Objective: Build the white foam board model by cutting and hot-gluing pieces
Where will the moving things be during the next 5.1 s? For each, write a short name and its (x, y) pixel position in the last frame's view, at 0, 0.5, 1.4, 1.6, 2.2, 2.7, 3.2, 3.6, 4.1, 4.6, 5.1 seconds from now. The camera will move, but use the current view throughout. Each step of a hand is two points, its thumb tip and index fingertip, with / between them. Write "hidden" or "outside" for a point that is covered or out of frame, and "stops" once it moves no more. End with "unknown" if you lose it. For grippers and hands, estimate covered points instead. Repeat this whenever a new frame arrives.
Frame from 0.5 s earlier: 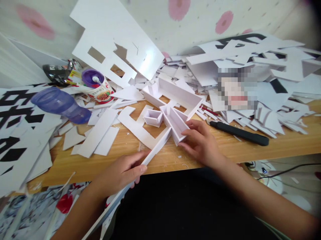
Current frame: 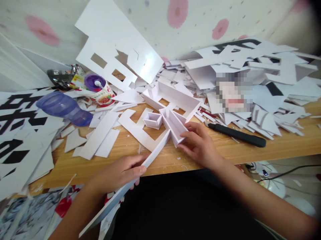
long white foam board strip: (130, 181) (128, 178) (128, 182) (128, 182) (144, 167) (144, 165) (146, 163) (146, 163) (147, 161) stops
left hand: (147, 166)/(151, 163) (145, 164)/(150, 163) (147, 165)/(145, 170) (148, 165)/(143, 172) (138, 175)/(141, 173) (137, 173)/(140, 170) (139, 172)/(141, 168) (139, 172)/(140, 170) (139, 172)/(142, 170) (139, 173)/(141, 173) (138, 173)/(140, 174)
right hand: (180, 145)/(180, 137) (180, 145)/(180, 138) (171, 150)/(161, 138) (171, 148)/(161, 139) (172, 146)/(162, 139) (172, 145)/(163, 138) (174, 145)/(162, 139) (175, 145)/(162, 139) (176, 146)/(163, 135) (199, 131)/(193, 123) (243, 139)/(238, 123)

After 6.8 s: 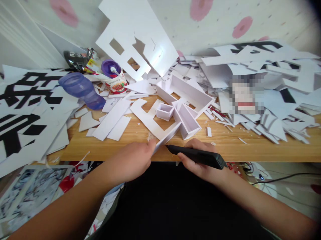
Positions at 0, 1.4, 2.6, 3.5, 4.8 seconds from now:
long white foam board strip: (159, 145) (138, 160) (183, 173) (170, 155) hidden
small white foam board rectangle: hidden hidden (222, 171) (224, 144) hidden
black utility knife: (196, 155) (291, 118) (236, 134) stops
left hand: (146, 155)/(157, 146) (141, 154)/(149, 148) (199, 179)/(172, 164) (183, 152)/(156, 154) unknown
right hand: (180, 154)/(186, 156) (254, 111)/(261, 79) (229, 153)/(211, 149) (229, 134)/(223, 141) outside

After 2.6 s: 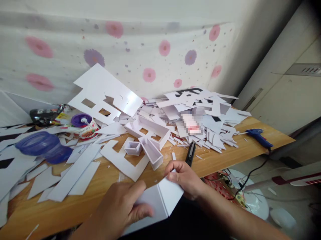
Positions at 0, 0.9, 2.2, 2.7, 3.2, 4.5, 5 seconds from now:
long white foam board strip: (145, 208) (133, 193) hidden hidden hidden hidden hidden
small white foam board rectangle: (171, 194) (174, 168) hidden hidden hidden (125, 174) (125, 175)
blue hot glue gun: (258, 137) (258, 137) (258, 137) (257, 133) (254, 128) (145, 169) (144, 170)
left hand: (155, 209)/(138, 203) (140, 186)/(122, 197) unknown
right hand: (169, 177)/(167, 175) (171, 160)/(176, 165) (238, 130)/(239, 130) unknown

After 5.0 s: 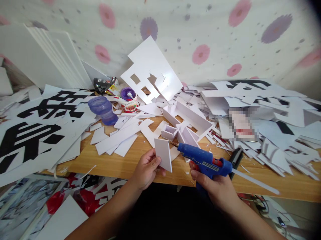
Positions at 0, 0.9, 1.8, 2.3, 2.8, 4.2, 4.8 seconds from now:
small white foam board rectangle: (163, 155) (163, 154) (161, 153) (161, 153) (161, 152) (158, 149) (158, 148)
blue hot glue gun: (206, 162) (205, 164) (204, 167) (204, 167) (204, 168) (204, 175) (204, 178)
left hand: (162, 157)/(164, 155) (161, 157)/(163, 156) (160, 156)/(162, 156) (160, 156)/(162, 156) (160, 155)/(162, 155) (158, 153)/(159, 154) (158, 153)/(159, 152)
right hand: (191, 170)/(191, 168) (191, 173)/(191, 172) (191, 177)/(191, 176) (190, 175)/(192, 177) (191, 177)/(193, 178) (193, 185)/(194, 182) (197, 189)/(196, 185)

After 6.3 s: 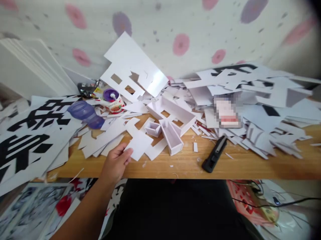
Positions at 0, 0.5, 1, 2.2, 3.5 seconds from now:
small white foam board rectangle: (139, 145) (154, 148) (158, 147) stops
left hand: (134, 149)/(131, 153) (148, 151)/(148, 154) (152, 152)/(153, 154) stops

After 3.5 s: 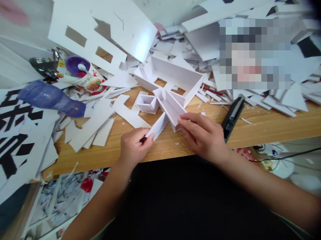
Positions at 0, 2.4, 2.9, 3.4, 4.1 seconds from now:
blue hot glue gun: hidden (234, 103) (196, 98) (225, 95) (280, 90)
left hand: (151, 133)/(152, 136) (148, 134)/(149, 142) stops
right hand: (185, 130)/(178, 123) (229, 121)/(224, 115) (195, 113)/(191, 109) unknown

